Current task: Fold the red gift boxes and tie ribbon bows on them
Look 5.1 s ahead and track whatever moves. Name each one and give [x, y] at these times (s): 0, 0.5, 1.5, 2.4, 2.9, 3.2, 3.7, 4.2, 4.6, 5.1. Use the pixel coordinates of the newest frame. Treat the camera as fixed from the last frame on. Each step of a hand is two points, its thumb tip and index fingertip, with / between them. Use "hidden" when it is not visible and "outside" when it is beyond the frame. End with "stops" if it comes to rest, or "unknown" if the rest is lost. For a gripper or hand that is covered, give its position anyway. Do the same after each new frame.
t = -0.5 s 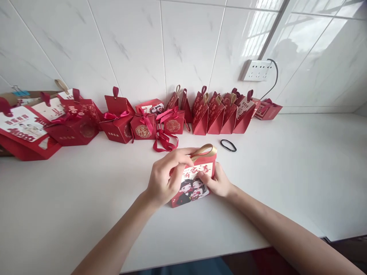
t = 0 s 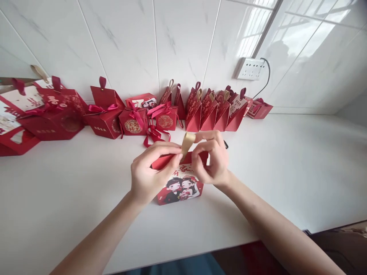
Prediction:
red gift box with wedding couple picture and gold loop: [180, 181] [181, 181] [185, 182] [188, 185] [189, 185] [189, 185] [189, 186] [186, 179] [186, 135] [207, 155]
left hand: [178, 154]/[181, 154] [180, 159]/[193, 152] [178, 161]/[192, 151] [181, 169]/[198, 148] [180, 166]/[196, 146] [180, 167]/[197, 147] [181, 166]/[195, 146] [176, 158]/[179, 136] [163, 142]/[152, 131] [194, 178]/[198, 152]
right hand: [198, 152]/[196, 157] [193, 162]/[187, 159] [191, 165]/[189, 160] [195, 164]/[193, 168] [193, 166]/[191, 167] [193, 165]/[192, 168] [192, 166]/[191, 168] [198, 171]/[191, 138] [199, 139]/[194, 137] [192, 154]/[176, 152]

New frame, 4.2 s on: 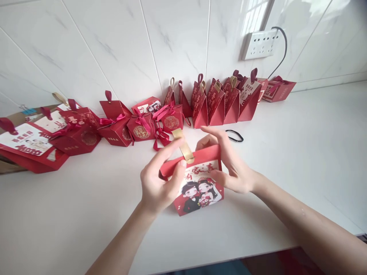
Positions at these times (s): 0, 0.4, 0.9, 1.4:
red gift box with wedding couple picture and gold loop: [196, 183] [193, 133] [217, 153] [205, 154]
left hand: [183, 160]/[182, 138] [169, 145]/[158, 134] [206, 179]/[205, 152] [201, 174]/[176, 142]
right hand: [209, 172]/[196, 137] [207, 135]/[201, 134] [200, 154]/[183, 153] [192, 161]/[182, 157]

